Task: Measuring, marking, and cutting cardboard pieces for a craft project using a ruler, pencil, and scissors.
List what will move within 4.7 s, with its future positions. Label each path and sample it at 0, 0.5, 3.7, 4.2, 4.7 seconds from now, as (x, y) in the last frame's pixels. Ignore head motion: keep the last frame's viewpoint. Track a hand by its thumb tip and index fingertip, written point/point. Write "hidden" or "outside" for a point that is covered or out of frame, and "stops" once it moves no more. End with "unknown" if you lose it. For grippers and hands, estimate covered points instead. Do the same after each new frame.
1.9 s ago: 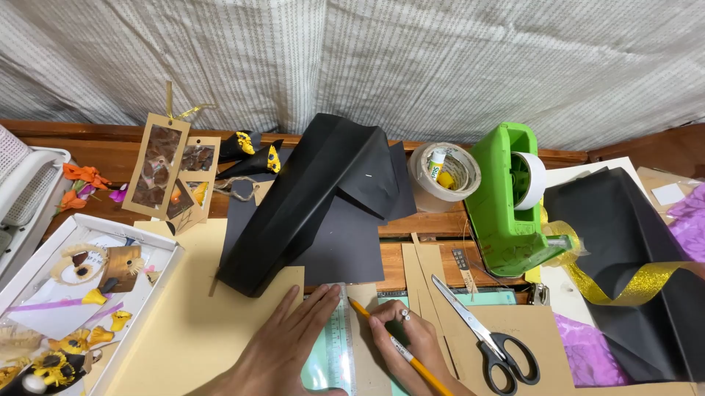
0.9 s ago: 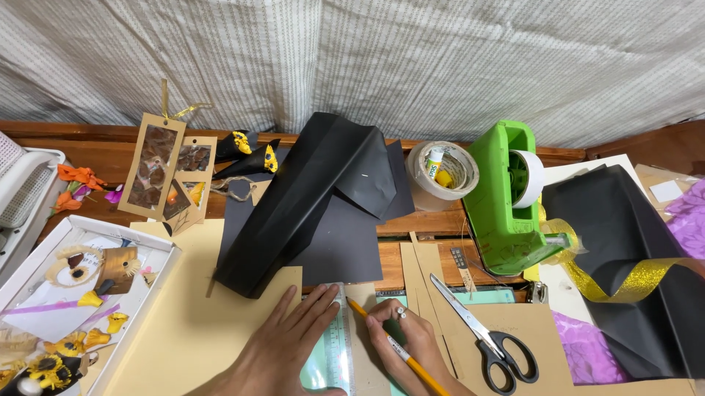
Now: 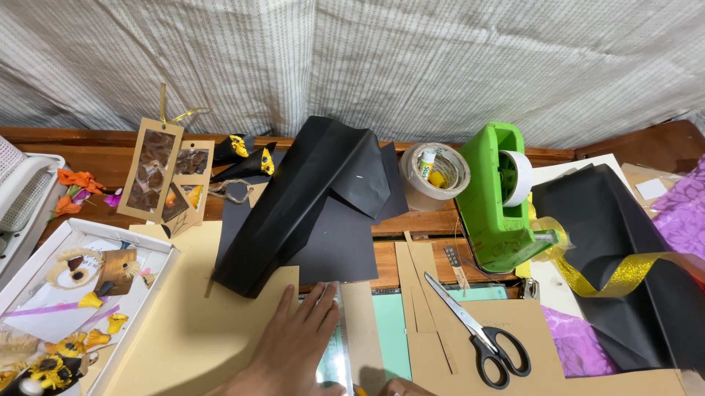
yellow pencil: (411, 360) (431, 362) (328, 310) stops
clear plastic ruler: (336, 343) (303, 348) (276, 301) stops
pencil-marked cardboard rectangle: (360, 339) (360, 339) (327, 141) (331, 138) (330, 149)
left hand: (343, 390)/(334, 315) (319, 392)/(316, 306) (317, 145)/(364, 132) (318, 143)/(366, 132) (304, 137)/(372, 133)

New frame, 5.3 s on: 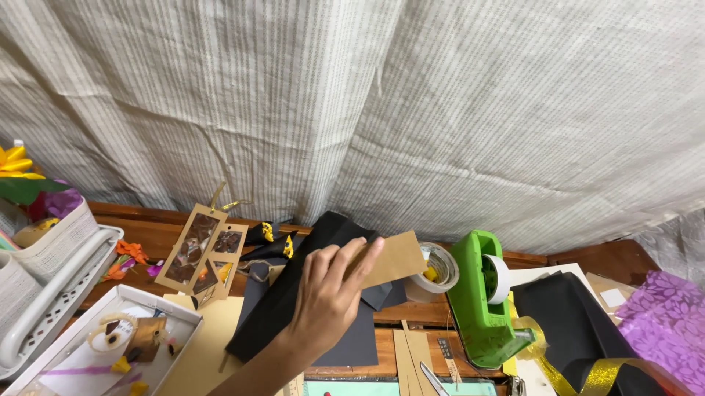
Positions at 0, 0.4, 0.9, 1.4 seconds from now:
pencil-marked cardboard rectangle: (381, 262) (382, 267) (380, 282) (395, 290)
left hand: (352, 268)/(374, 240) (361, 277)/(367, 243) (377, 278)/(398, 269) (365, 278)/(382, 266)
right hand: (623, 321)/(597, 302) (422, 271)/(419, 267) (435, 266)/(422, 249) (424, 271)/(417, 268)

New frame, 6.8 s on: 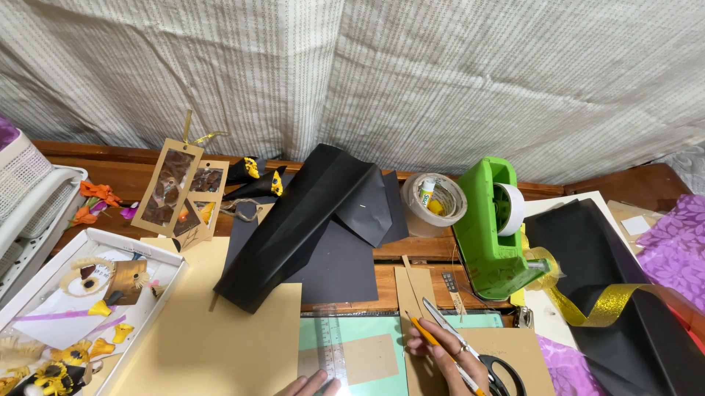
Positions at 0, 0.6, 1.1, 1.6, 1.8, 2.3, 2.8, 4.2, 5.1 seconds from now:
yellow pencil: (448, 359) (447, 361) (446, 361) (447, 362) (446, 363) (443, 364) (434, 362) (373, 365) (387, 359)
clear plastic ruler: (331, 350) (324, 350) (320, 352) (316, 353) (316, 354) (329, 353) stops
right hand: (433, 348)/(421, 321) (430, 346)/(418, 319) (428, 346)/(416, 319) (427, 347)/(415, 320) (426, 348)/(413, 321) (423, 349)/(411, 324) (406, 343)/(410, 347) (366, 381)/(350, 357) (375, 364)/(356, 340)

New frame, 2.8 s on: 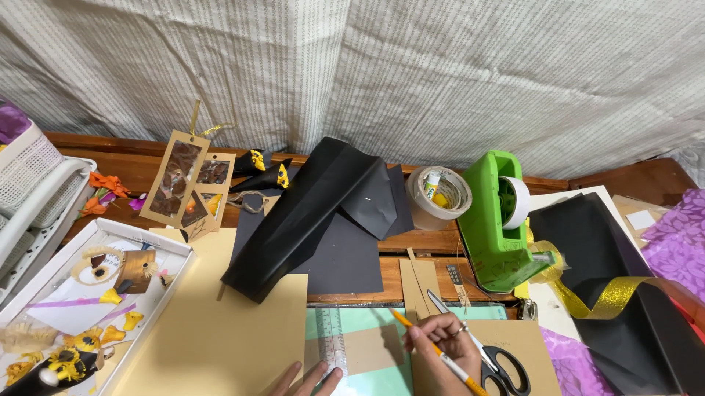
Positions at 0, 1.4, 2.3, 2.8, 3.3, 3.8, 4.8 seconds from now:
yellow pencil: (441, 354) (381, 356) (394, 351) (395, 353) (430, 354) (434, 353) (455, 355)
left hand: outside/(345, 384) outside/(344, 373) outside/(344, 368) outside/(338, 363) outside/(349, 370) stops
right hand: (413, 335)/(417, 339) (375, 372)/(357, 349) (383, 355)/(363, 333) (383, 355)/(363, 333) (404, 326)/(376, 322) (402, 340)/(383, 322) (427, 327)/(401, 308)

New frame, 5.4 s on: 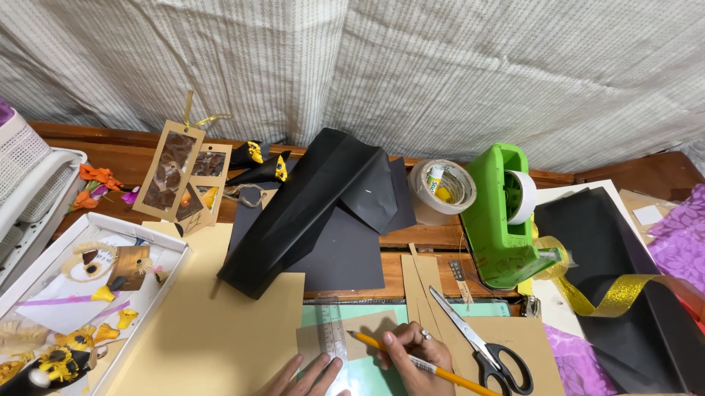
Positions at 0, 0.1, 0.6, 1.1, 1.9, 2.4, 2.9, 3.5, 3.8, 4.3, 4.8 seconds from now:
yellow pencil: (423, 364) (422, 363) (416, 363) (414, 363) (398, 377) (394, 370) (466, 345) (449, 354) (451, 354) (447, 358) (440, 360)
left hand: (350, 394)/(339, 363) (349, 392)/(338, 362) (354, 393)/(342, 359) outside/(344, 359) outside/(347, 358) outside/(351, 361) outside/(365, 377) outside/(365, 377) outside/(363, 381) outside/(365, 379) outside/(370, 378)
right hand: (385, 339)/(393, 357) (383, 335)/(396, 356) (380, 335)/(390, 355) (381, 334)/(391, 357) (377, 355)/(392, 379) (374, 347)/(384, 367) (440, 308)/(430, 314) (420, 317)/(415, 335) (422, 315)/(417, 335) (412, 323)/(410, 344) (406, 323)/(412, 347)

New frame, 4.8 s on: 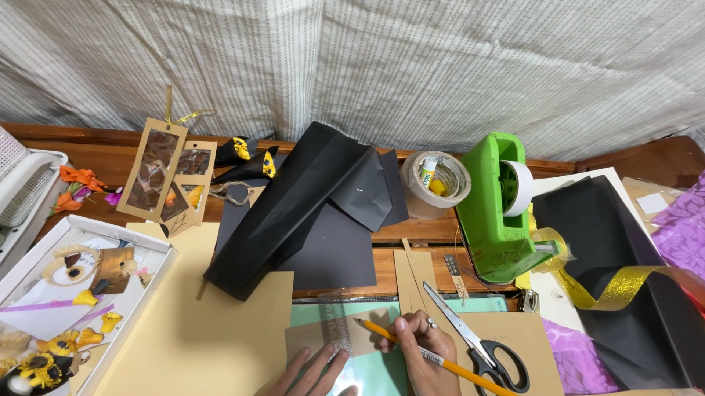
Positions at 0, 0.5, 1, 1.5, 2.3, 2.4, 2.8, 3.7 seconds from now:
yellow pencil: (433, 358) (423, 360) (416, 360) (405, 362) (381, 374) (382, 375) (381, 375) (453, 333)
pencil-marked cardboard rectangle: (339, 337) (339, 337) (339, 337) (339, 337) (339, 337) (339, 337) (339, 337) (353, 332)
left hand: outside/(363, 376) outside/(355, 368) outside/(347, 361) (357, 392)/(344, 356) (358, 395)/(353, 362) (358, 393)/(348, 358) outside/(348, 360) (338, 364)/(347, 317)
right hand: (398, 321)/(404, 345) (385, 328)/(392, 349) (379, 330)/(383, 348) (372, 335)/(377, 351) (364, 355)/(376, 368) (364, 357)/(375, 371) (368, 364)/(377, 376) (428, 308)/(418, 299)

